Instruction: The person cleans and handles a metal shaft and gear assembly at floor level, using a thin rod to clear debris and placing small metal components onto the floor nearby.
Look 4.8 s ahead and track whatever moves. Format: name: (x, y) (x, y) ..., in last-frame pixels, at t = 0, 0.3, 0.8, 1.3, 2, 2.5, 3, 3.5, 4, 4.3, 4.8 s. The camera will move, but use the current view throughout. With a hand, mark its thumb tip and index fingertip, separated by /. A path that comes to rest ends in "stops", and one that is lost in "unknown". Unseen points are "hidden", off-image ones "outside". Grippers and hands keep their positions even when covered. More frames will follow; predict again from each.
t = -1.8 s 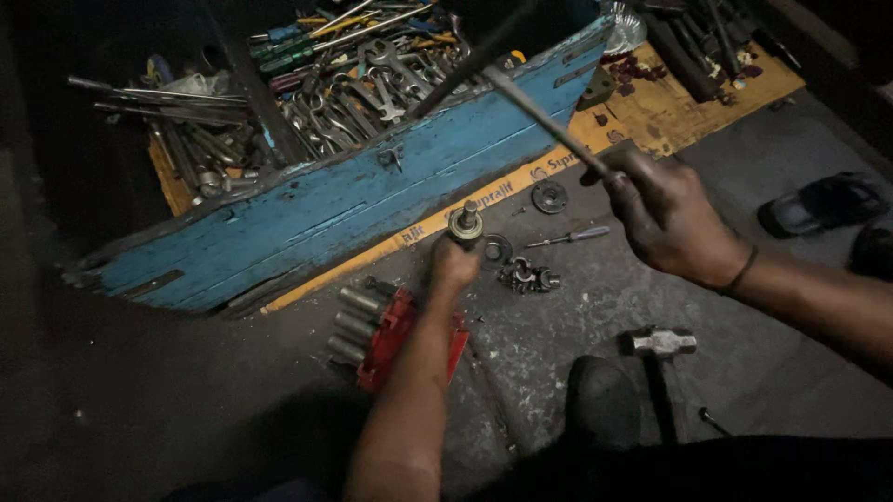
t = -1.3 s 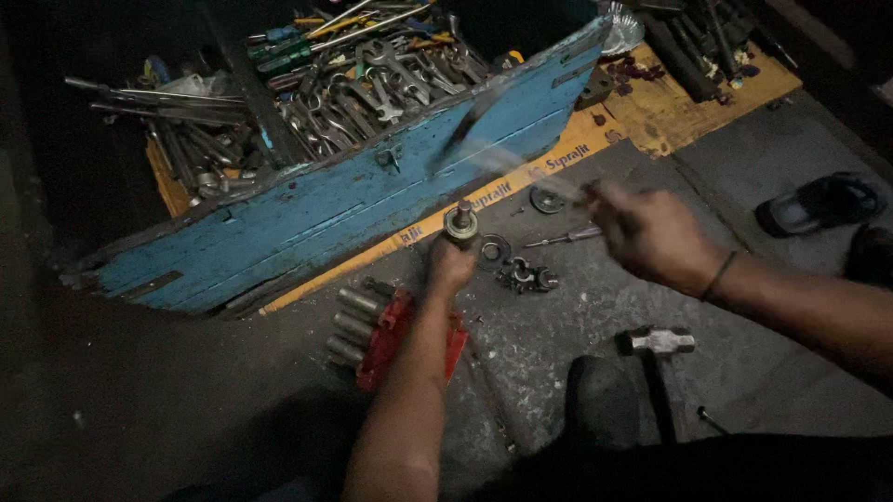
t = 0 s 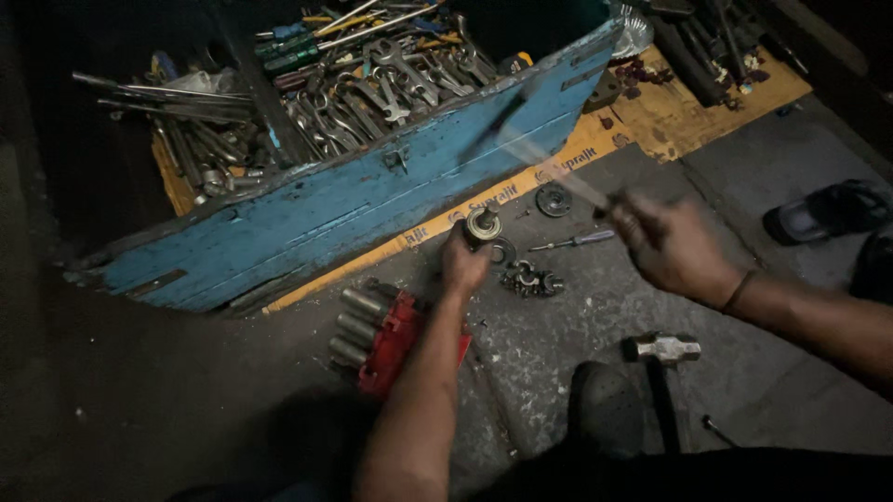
metal shaft with bearing: (481, 226) (479, 225) (475, 225) (468, 226) (499, 233) (484, 229) (475, 228) (470, 229) (463, 226) (459, 219) (452, 221)
T-handle socket wrench: (565, 177) (567, 157) (579, 143) (545, 209) (555, 141) (580, 143) (549, 202) (545, 202) (559, 180) (557, 201) (550, 248)
left hand: (490, 243)/(474, 220) (488, 237)/(474, 220) (487, 236)/(473, 220) (483, 236)/(470, 219) (501, 252)/(491, 227) (493, 243)/(482, 225) (485, 241)/(471, 224) (483, 237)/(465, 222) (480, 236)/(468, 220) (473, 235)/(463, 224) (470, 231)/(459, 225)
right hand: (617, 208)/(606, 209) (622, 213)/(612, 208) (623, 199)/(615, 204) (602, 220)/(601, 222) (615, 200)/(604, 201) (629, 202)/(617, 208) (614, 218)/(607, 221) (600, 220)/(596, 227) (612, 218)/(612, 223) (617, 225)/(609, 227) (608, 247)/(599, 250)

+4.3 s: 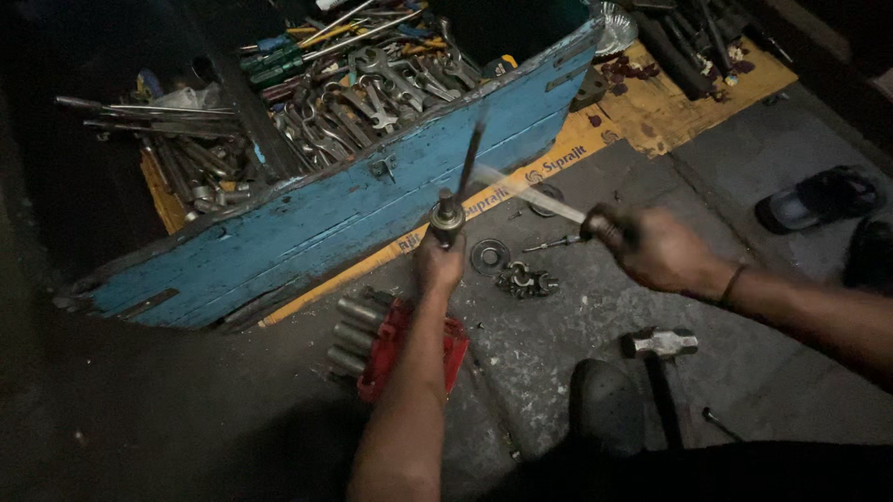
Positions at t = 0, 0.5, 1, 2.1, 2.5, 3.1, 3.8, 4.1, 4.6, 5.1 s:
metal shaft with bearing: (446, 220) (439, 223) (458, 228) (465, 227) (445, 224) (474, 257) (485, 259) (487, 259) (483, 261) (478, 260)
T-handle socket wrench: (541, 199) (537, 246) (567, 136) (538, 204) (536, 219) (551, 212) (572, 203) (569, 184) (582, 176) (563, 217)
left hand: (461, 236)/(451, 225) (459, 232)/(447, 226) (470, 242)/(455, 226) (476, 239)/(456, 224) (465, 231)/(438, 219) (495, 261)/(484, 255) (509, 272)/(494, 254) (505, 270)/(493, 251) (503, 270)/(490, 261) (501, 269)/(488, 259)
right hand: (601, 220)/(595, 223) (594, 243)/(585, 246) (627, 191)/(616, 189) (591, 231)/(579, 236) (591, 242)/(584, 248) (612, 242)/(605, 235) (624, 239)/(612, 250) (634, 231)/(621, 247) (630, 236)/(619, 245) (626, 238)/(622, 251)

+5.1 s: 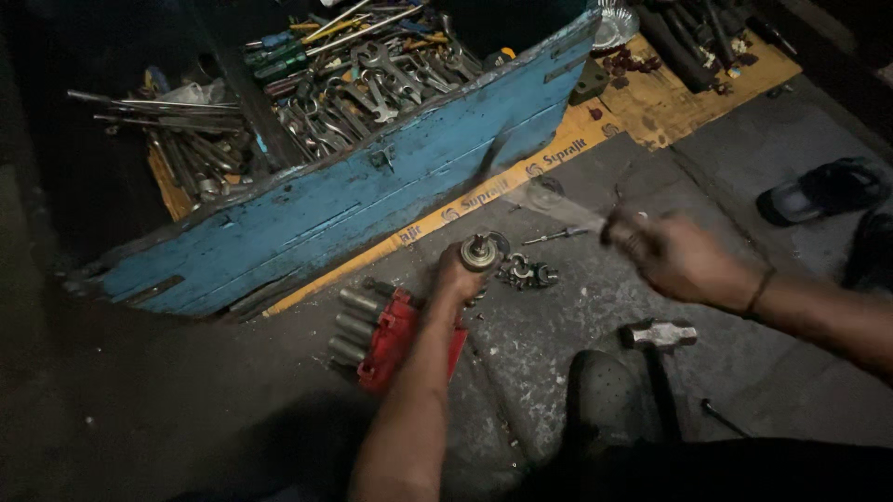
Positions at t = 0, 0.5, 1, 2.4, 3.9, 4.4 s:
metal shaft with bearing: (479, 252) (486, 254) (482, 255) (480, 254) (445, 244) (453, 244)
T-handle socket wrench: (561, 208) (549, 226) (549, 217) (555, 237) (559, 297) (604, 254)
left hand: (501, 261)/(489, 252) (500, 259)/(491, 248) (499, 260)/(488, 255) (491, 265)/(486, 251) (465, 247)/(456, 245) (471, 237)/(470, 246)
right hand: (623, 228)/(619, 241) (606, 238)/(604, 242) (614, 231)/(612, 242) (608, 241)/(611, 250) (603, 297)/(616, 314) (638, 276)/(635, 281)

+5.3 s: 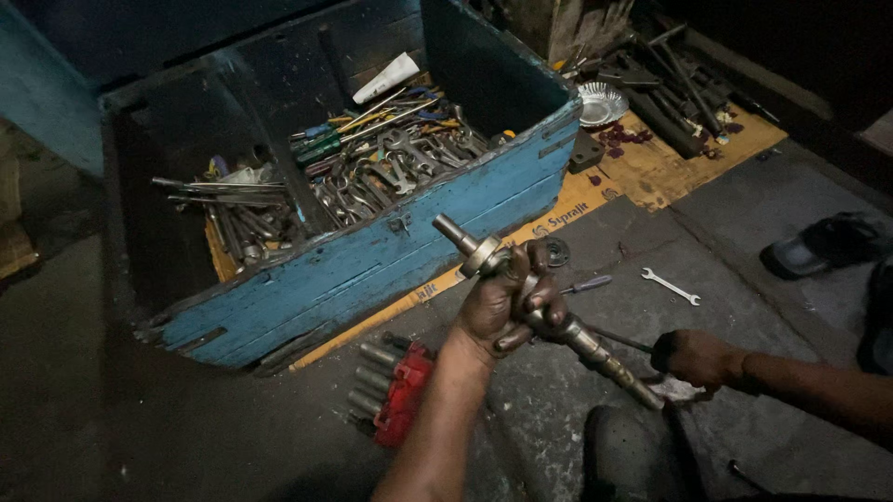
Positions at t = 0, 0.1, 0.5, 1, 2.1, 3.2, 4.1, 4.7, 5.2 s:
metal shaft with bearing: (541, 307) (537, 305) (526, 291) (535, 290) (501, 263) (476, 270) (490, 296) (476, 309) (452, 304)
T-handle socket wrench: (621, 340) (620, 340) (623, 344) (625, 346) (600, 400) stops
left hand: (511, 251)/(537, 271) (511, 254)/(535, 272) (557, 279)/(553, 276) (583, 295)/(573, 278) (527, 240)/(520, 236) (512, 246)/(504, 250) (470, 254)/(484, 267) (481, 292)/(483, 287) (471, 297)/(462, 292)
right hand: (672, 370)/(665, 362) (669, 369)/(666, 364) (659, 365)/(662, 366) (653, 366)/(659, 358) (632, 345)/(599, 267) (601, 314)/(566, 228) (585, 316)/(582, 287) (620, 410)/(621, 401) (617, 403)/(618, 384)

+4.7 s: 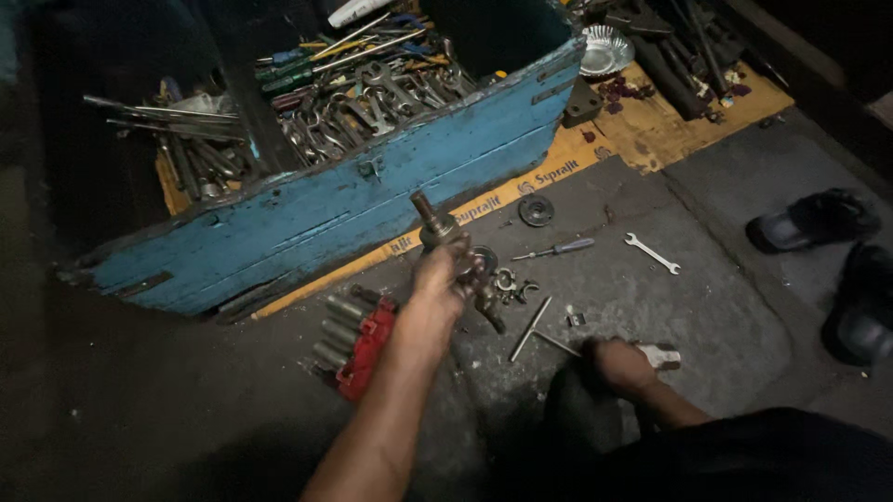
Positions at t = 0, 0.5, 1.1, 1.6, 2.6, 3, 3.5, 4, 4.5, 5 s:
metal shaft with bearing: (456, 259) (431, 253) (425, 282) (425, 273) (463, 259) stops
T-handle socket wrench: (575, 353) (575, 353) (575, 353) (575, 353) (552, 219) (518, 249) stops
left hand: (462, 242)/(465, 237) (451, 247)/(443, 241) (429, 264)/(427, 263) (458, 278)/(446, 270) (487, 272)/(471, 254) (481, 277)/(468, 255) (480, 278)/(464, 251) (484, 279)/(469, 255) stops
right hand: (593, 365)/(594, 356) (591, 359)/(594, 341) (487, 323)/(474, 309) (624, 389)/(629, 366) (627, 266)/(622, 268) (588, 284)/(581, 291) (583, 284)/(583, 283) (592, 279)/(587, 285) (586, 282)/(581, 285) (588, 275)/(583, 276)

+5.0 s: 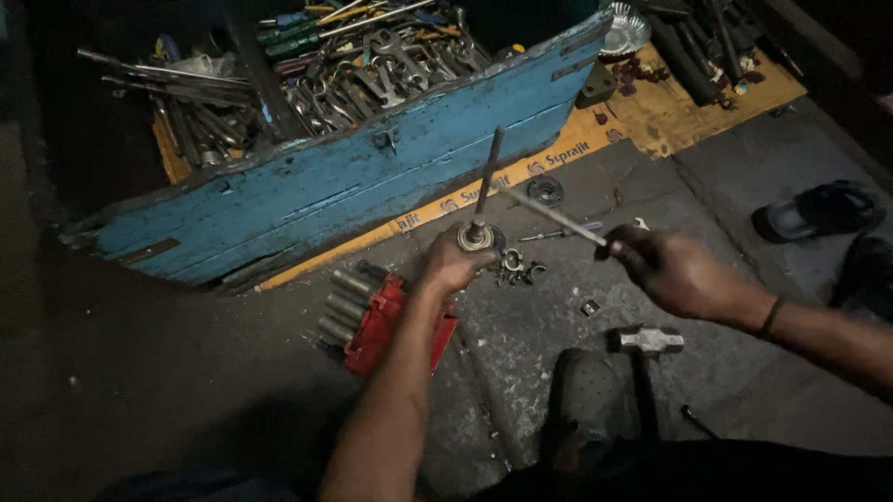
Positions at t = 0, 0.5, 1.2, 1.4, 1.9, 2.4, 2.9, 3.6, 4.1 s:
metal shaft with bearing: (476, 237) (473, 236) (455, 218) (452, 217) (457, 222) (465, 225) (458, 220) stops
T-handle socket wrench: (561, 219) (555, 184) (538, 199) (531, 193) (539, 145) (547, 138) (535, 170) stops
left hand: (492, 258)/(482, 236) (492, 259)/(481, 234) (478, 235)/(464, 222) (478, 232)/(463, 215) (481, 241)/(467, 225) (486, 245)/(470, 219) (477, 238)/(466, 224) stops
right hand: (613, 254)/(606, 255) (615, 239)/(602, 239) (588, 235)/(586, 231) (585, 231)/(587, 234) (594, 208)/(592, 218) (598, 198)/(595, 206) (594, 212)/(594, 216) (590, 212)/(590, 206) (594, 206)/(592, 201)

